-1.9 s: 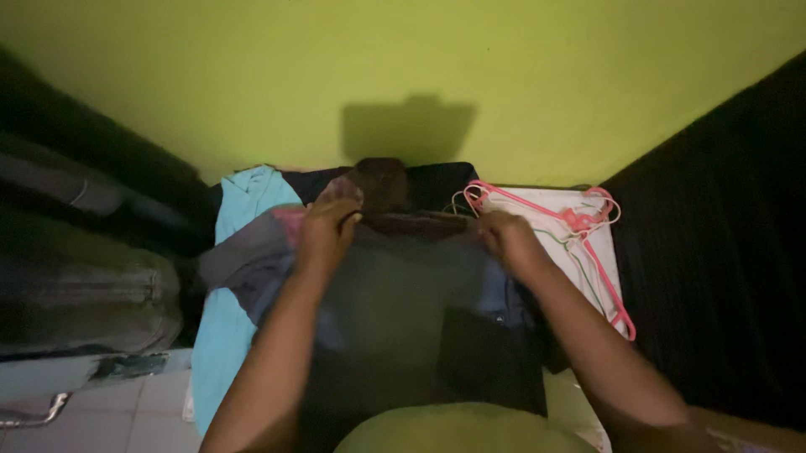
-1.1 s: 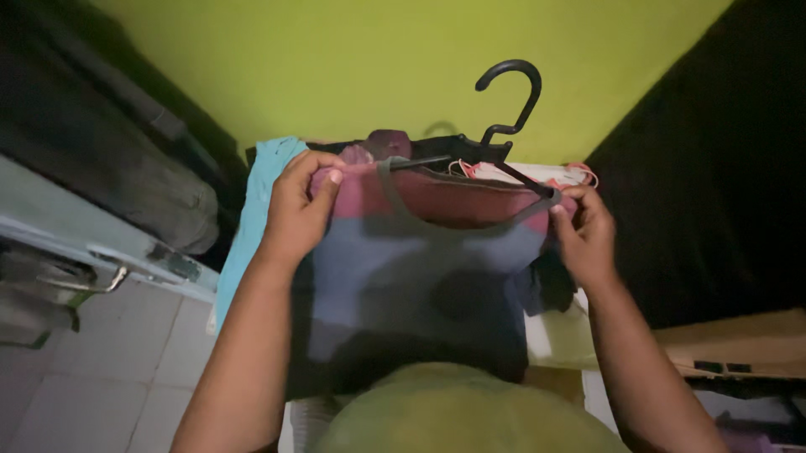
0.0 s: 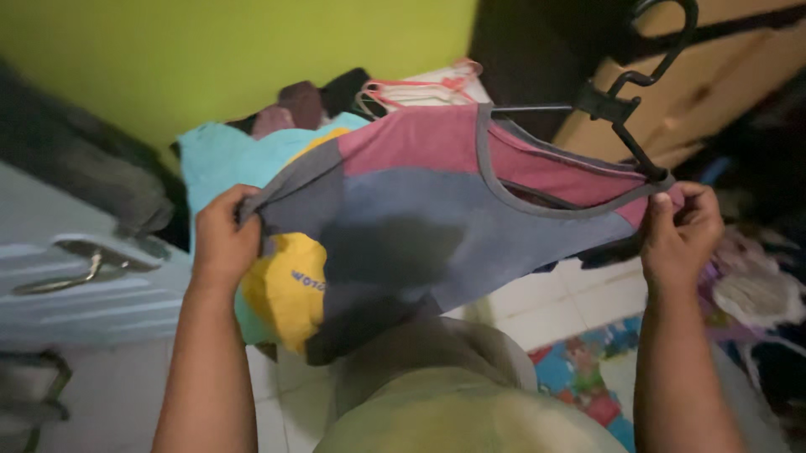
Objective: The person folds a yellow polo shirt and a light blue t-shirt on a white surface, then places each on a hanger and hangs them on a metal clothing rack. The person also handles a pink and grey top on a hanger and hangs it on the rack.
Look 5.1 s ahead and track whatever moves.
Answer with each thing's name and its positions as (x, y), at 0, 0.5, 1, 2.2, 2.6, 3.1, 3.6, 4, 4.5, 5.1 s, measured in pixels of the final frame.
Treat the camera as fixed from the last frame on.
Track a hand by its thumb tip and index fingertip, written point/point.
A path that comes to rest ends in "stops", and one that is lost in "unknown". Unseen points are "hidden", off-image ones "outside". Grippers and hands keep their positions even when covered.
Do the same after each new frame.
pink and grey top on a black hanger: (441, 226) (476, 213) (519, 212) (505, 221) (517, 142) outside outside outside outside outside
left hand: (250, 218)/(260, 197) (308, 173)/(311, 167) (351, 156)/(356, 155) (461, 124)/(472, 109) (441, 8)/outside outside outside outside outside (443, 156)/(454, 140)
right hand: (660, 192)/(668, 201) (720, 270)/(728, 276) (733, 309)/(746, 314) (721, 288)/(740, 286) (788, 144)/outside outside unknown

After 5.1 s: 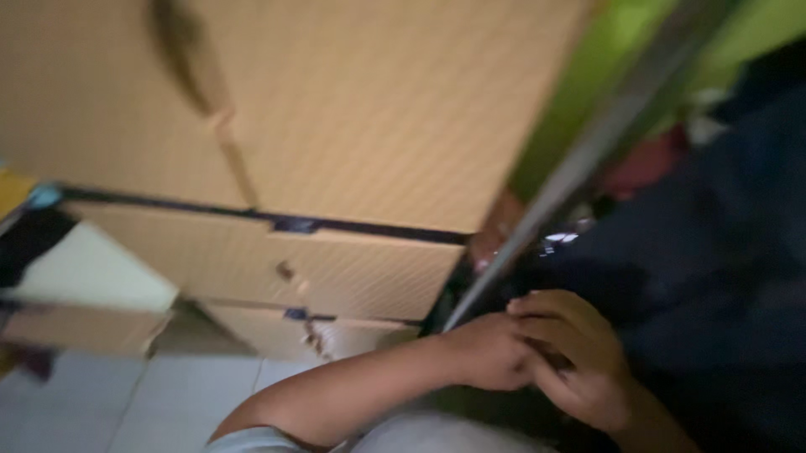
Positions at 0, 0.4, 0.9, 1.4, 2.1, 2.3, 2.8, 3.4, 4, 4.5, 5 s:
yellow polo shirt with dark collar: (13, 191) (13, 191) (13, 191) (13, 191) (13, 191) outside outside outside (33, 303) (40, 325) (25, 331)
left hand: (542, 371)/(561, 360) (370, 332)/(378, 324) (214, 332)/(220, 324) (121, 354)/(128, 344) (140, 320)/(136, 306) (101, 300)/(86, 283) (78, 306)/(75, 287) outside outside (147, 272)/(158, 240) (134, 329)/(141, 331)
right hand: (517, 345)/(520, 322) (387, 304)/(379, 278) (347, 277)/(332, 251) (367, 307)/(361, 280) (221, 402)/(224, 352) (233, 411)/(237, 360) (237, 386)/(251, 348) (219, 310)/(227, 303) (330, 241)/(327, 216) (246, 272)/(258, 249) (253, 396)/(243, 383)

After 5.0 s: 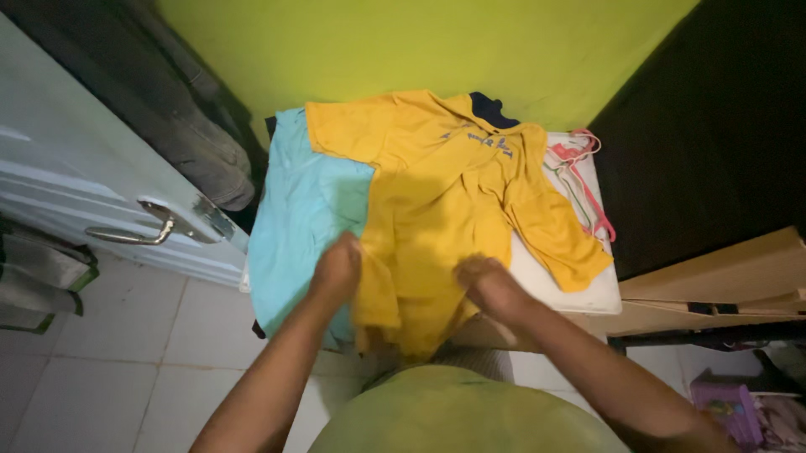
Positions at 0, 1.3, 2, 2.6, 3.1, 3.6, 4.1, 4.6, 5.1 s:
yellow polo shirt with dark collar: (435, 208) (422, 221) (455, 220) (438, 217) (434, 186) (454, 162) (439, 203) (490, 210) (494, 219)
left hand: (355, 243)/(356, 246) (376, 253)/(373, 232) (392, 239)/(398, 220) (388, 241)/(389, 225) (382, 121)/(362, 70) (404, 190)/(419, 153) (423, 254)/(432, 227) (423, 165)/(421, 140) (427, 214)/(431, 178)
right hand: (473, 289)/(461, 279) (443, 280)/(445, 250) (459, 282)/(458, 253) (452, 242)/(441, 221) (496, 77)/(494, 63) (482, 197)/(473, 173) (477, 253)/(478, 235) (491, 221)/(500, 203) (514, 206)/(513, 186)

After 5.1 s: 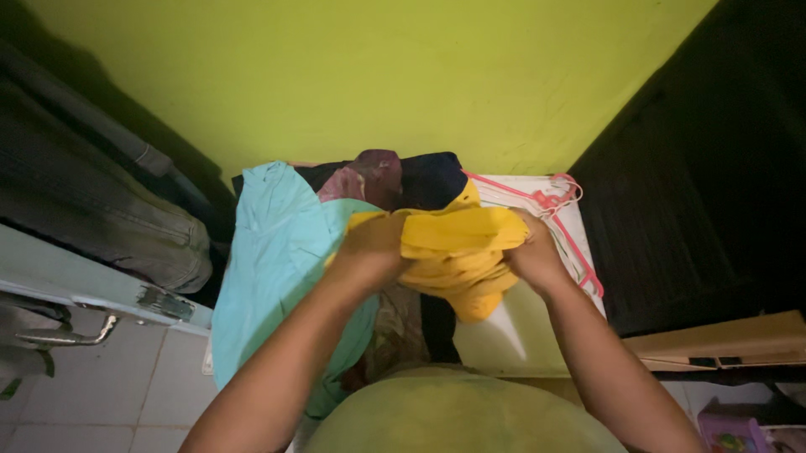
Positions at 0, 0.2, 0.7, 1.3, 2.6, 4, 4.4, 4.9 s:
yellow polo shirt with dark collar: (453, 252) (451, 250) (446, 254) (443, 247) (419, 229) (378, 233) (380, 232) (382, 238)
left hand: (407, 257)/(407, 222) (410, 226)/(410, 206) (424, 235)/(422, 212) (397, 235)/(386, 208) (359, 184)/(346, 146) (345, 275)/(354, 263) (372, 251)/(373, 241) (362, 244)/(355, 226)
right hand: (493, 238)/(489, 219) (486, 248)/(469, 229) (495, 261)/(460, 240) (467, 240)/(459, 226) (495, 206)/(501, 185) (506, 199)/(512, 204) (395, 244)/(407, 230) (499, 239)/(484, 232)

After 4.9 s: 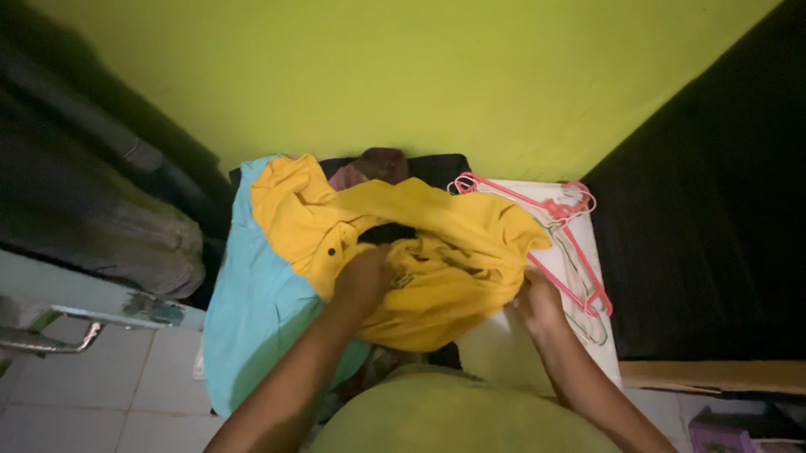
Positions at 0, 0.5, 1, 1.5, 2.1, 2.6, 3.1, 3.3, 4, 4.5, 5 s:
yellow polo shirt with dark collar: (409, 258) (442, 239) (432, 256) (418, 248) (423, 243) (442, 241) (443, 245) (432, 240) (437, 247) (458, 255) (454, 264)
left hand: (389, 262)/(385, 245) (339, 210)/(344, 202) (379, 308)/(368, 278) (395, 242)/(385, 212) (413, 240)/(422, 210) (418, 263)/(433, 241) (443, 268)/(453, 251) (412, 236)/(439, 231) (434, 272)/(433, 241) (449, 335)/(464, 312) (440, 301)/(434, 274)
right hand: (527, 267)/(513, 259) (590, 258)/(585, 254) (520, 308)/(533, 296) (486, 250)/(481, 238) (455, 274)/(449, 230) (518, 206)/(504, 201) (522, 192)/(524, 188) (500, 241)/(499, 239) (602, 233)/(617, 222) (578, 270)/(586, 269) (507, 296)/(501, 288)

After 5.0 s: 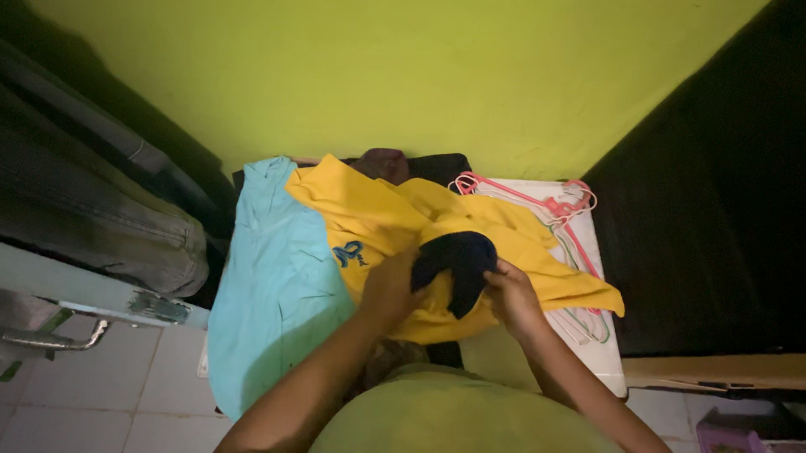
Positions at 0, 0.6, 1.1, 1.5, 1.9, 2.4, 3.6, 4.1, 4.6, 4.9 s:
yellow polo shirt with dark collar: (435, 245) (449, 253) (442, 253) (442, 247) (438, 242) (434, 236) (406, 241) (384, 198) (352, 257) (348, 272)
left hand: (422, 285)/(415, 257) (381, 248)/(385, 244) (384, 291)/(393, 290) (383, 311)/(392, 307) (343, 273)/(353, 266) (352, 250)/(359, 241) (274, 234)/(275, 233) (234, 239)/(233, 237) (118, 281)/(114, 274) (76, 287)/(71, 286)
right hand: (488, 275)/(482, 267) (526, 290)/(528, 285) (516, 312)/(522, 290) (523, 311)/(510, 291) (497, 322)/(490, 323) (528, 293)/(524, 278) (470, 290)/(454, 237) (489, 185)/(504, 169) (508, 230)/(506, 209) (567, 237)/(552, 225)

